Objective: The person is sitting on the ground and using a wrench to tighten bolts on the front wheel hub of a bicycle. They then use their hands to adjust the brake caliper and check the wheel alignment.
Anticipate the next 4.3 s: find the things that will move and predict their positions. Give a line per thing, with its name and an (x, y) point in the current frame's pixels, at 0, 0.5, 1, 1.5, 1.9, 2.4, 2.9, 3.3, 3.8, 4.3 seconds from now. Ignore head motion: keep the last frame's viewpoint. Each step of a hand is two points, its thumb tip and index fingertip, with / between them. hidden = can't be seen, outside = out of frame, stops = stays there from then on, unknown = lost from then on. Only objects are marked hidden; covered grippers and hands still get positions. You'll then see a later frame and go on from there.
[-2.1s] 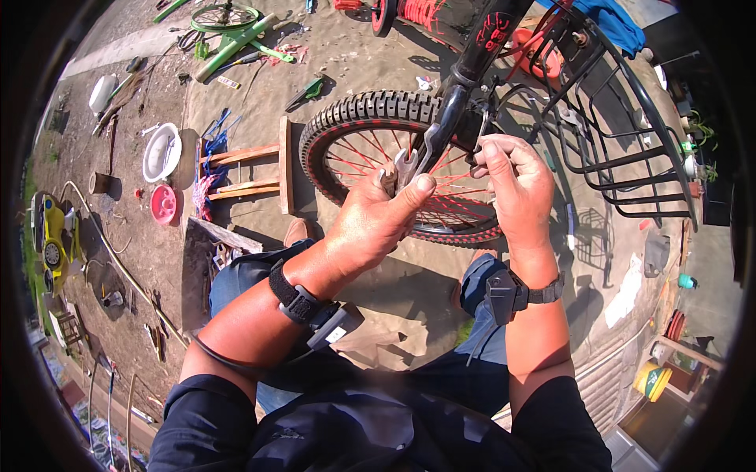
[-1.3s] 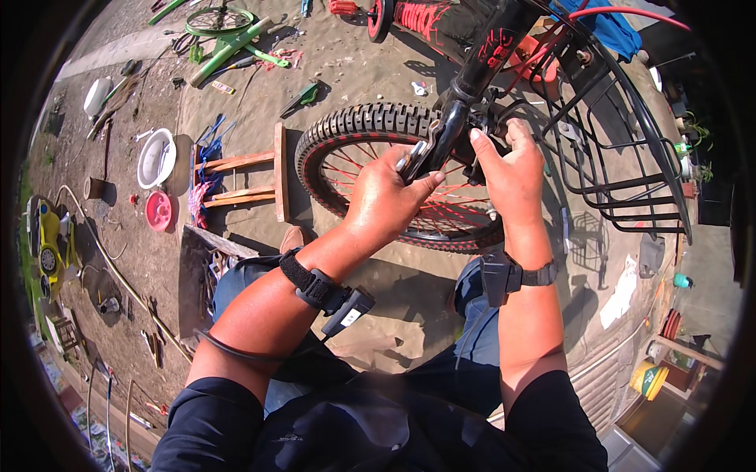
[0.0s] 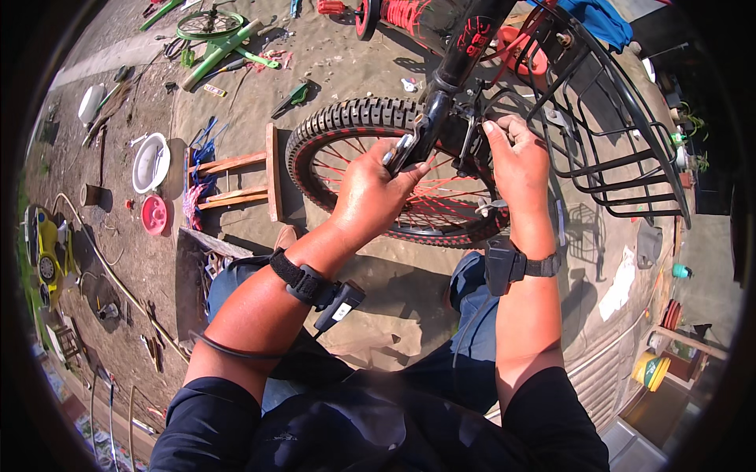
silver ring wrench: (425, 160) (438, 177) (453, 196) (485, 182) (483, 178) (457, 194) (502, 175) (507, 170) (490, 179) (480, 213)
bunch of open-end wrenches and tools: (399, 153) (397, 153) (432, 208) (434, 194) (428, 195) (391, 157) (393, 153) (389, 151) (438, 210) (389, 156)
left hand: (425, 168)/(410, 157) (425, 161)/(410, 155) (456, 215)/(435, 213) (454, 205)/(450, 215) (450, 203)/(445, 220) (422, 163)/(415, 178) (419, 156)/(418, 169) (418, 153)/(414, 168) (469, 223)/(454, 235) (420, 165)/(421, 166)
right hand: (489, 126)/(489, 136) (491, 124)/(493, 127) (457, 192)/(445, 188) (516, 165)/(493, 165) (507, 166)/(487, 160) (467, 208)/(469, 188) (506, 169)/(486, 165) (511, 158)/(497, 145) (511, 163)/(491, 161) (494, 225)/(458, 193)

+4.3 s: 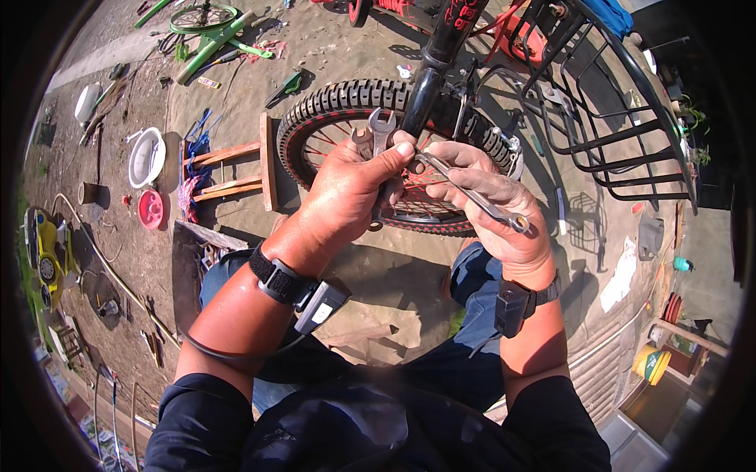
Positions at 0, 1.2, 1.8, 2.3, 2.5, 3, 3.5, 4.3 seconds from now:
silver ring wrench: (472, 195) (507, 167) (508, 162) (514, 154) (515, 151) (514, 153) (516, 150) (501, 157)
bunch of open-end wrenches and tools: (377, 138) (394, 128) (399, 125) (400, 127) stops
left hand: (409, 147)/(411, 148) (413, 139)/(405, 125) stops
right hand: (487, 207)/(449, 174) (511, 149)/(497, 130) (508, 137)/(490, 127) (509, 121)/(478, 118) (512, 124)/(481, 124) (507, 126)/(478, 129) (510, 123)/(480, 127) (500, 128)/(476, 134)

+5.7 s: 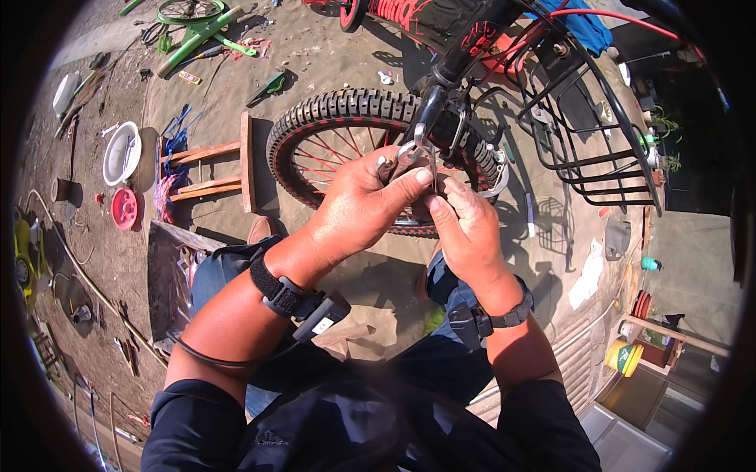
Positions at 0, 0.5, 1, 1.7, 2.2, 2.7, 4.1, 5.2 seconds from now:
silver ring wrench: (433, 175) (392, 158) (386, 158) (383, 156) (381, 154) (382, 154) (383, 157) (383, 160)
bunch of open-end wrenches and tools: (399, 163) (363, 132) (358, 127) (355, 130) (353, 128) (354, 130) (355, 132) (355, 136)
left hand: (428, 179)/(430, 177) (394, 130)/(396, 153) (385, 133)/(389, 151) (381, 134)/(384, 148) (379, 133)/(379, 150) (378, 131)/(382, 149) (381, 136)/(381, 152) (381, 138)/(382, 155)
right hand: (434, 198)/(429, 183) (491, 143)/(493, 134) (479, 120)/(484, 121) (476, 120)/(483, 121) (473, 121)/(482, 119) (474, 121)/(481, 120) (478, 121)/(483, 116) (474, 121)/(474, 116)

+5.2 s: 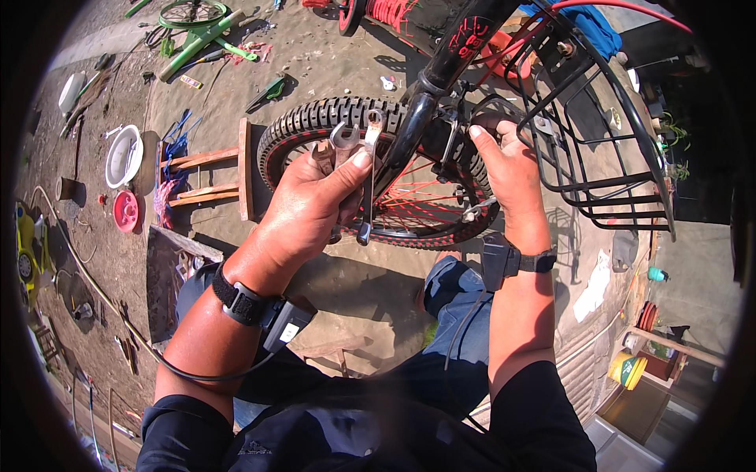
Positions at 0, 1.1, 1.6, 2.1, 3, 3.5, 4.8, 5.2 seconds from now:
silver ring wrench: (369, 176) (368, 174) (319, 157) (315, 164) (370, 228) (373, 279) (356, 266) (356, 266)
bunch of open-end wrenches and tools: (339, 150) (338, 148) (274, 119) (268, 127) (354, 228) (368, 280) (344, 274) (344, 274)
left hand: (366, 153)/(368, 171) (365, 149)/(367, 172) (304, 109)/(310, 135) (299, 113)/(308, 138) (364, 245)/(360, 242) (350, 289)/(354, 281) (406, 165)/(398, 118) (407, 164)/(399, 120)
right hand: (474, 131)/(475, 125) (486, 139)/(489, 133) (408, 269)/(396, 263) (368, 277)/(361, 273) (443, 254)/(426, 232) (450, 142)/(490, 118) (457, 120)/(461, 112) (460, 125)/(468, 115)

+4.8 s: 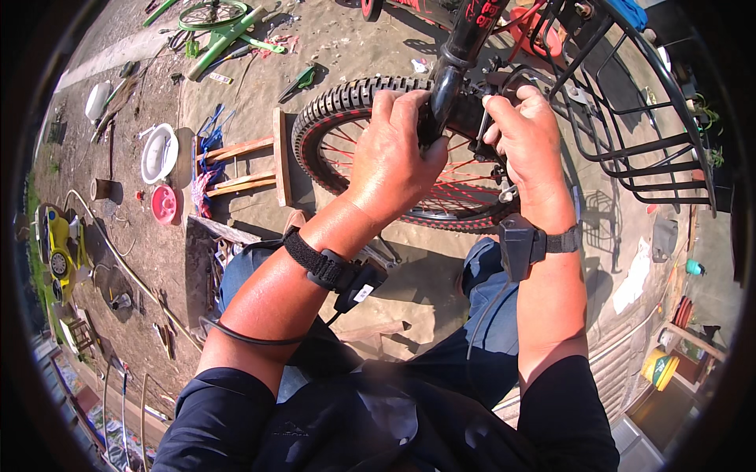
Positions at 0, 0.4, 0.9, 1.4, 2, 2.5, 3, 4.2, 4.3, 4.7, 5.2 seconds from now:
black bicycle brake caliper: (484, 118) (488, 119) (482, 112) (483, 110) (490, 116) (495, 117) (496, 122) stops
right hand: (485, 94)/(489, 88) (489, 100)/(497, 90) (501, 103)/(509, 92) (500, 100)/(502, 100) (487, 96)/(495, 110) (490, 101)/(502, 102) (495, 106)/(508, 109) (495, 108)/(502, 109) (495, 108)/(502, 112) (487, 114)/(499, 107) (488, 117)/(501, 79)

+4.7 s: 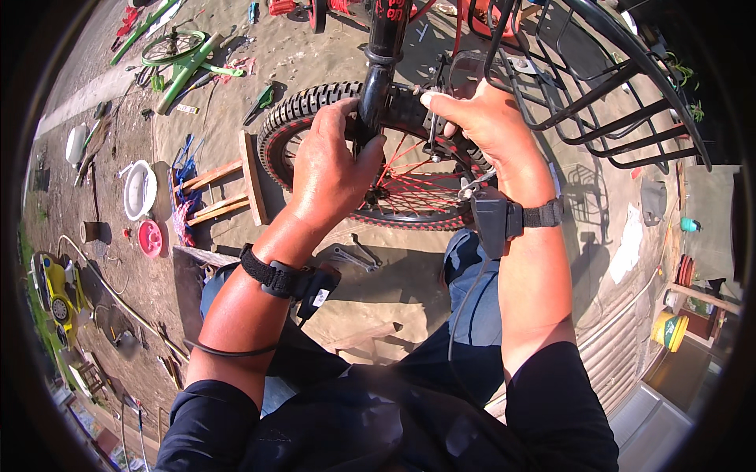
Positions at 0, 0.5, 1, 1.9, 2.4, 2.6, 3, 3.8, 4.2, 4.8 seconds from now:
black bicycle brake caliper: (437, 112) (435, 111) (418, 105) (411, 95) (417, 104) (421, 106) stops
right hand: (429, 104)/(443, 95) (426, 106)/(440, 66) (408, 123)/(423, 77) (403, 98)/(417, 72) (423, 93)/(427, 86) (428, 94)/(427, 84) (440, 98)/(429, 79) (449, 82)/(432, 84) (442, 66)/(434, 73) (432, 67)/(418, 70)

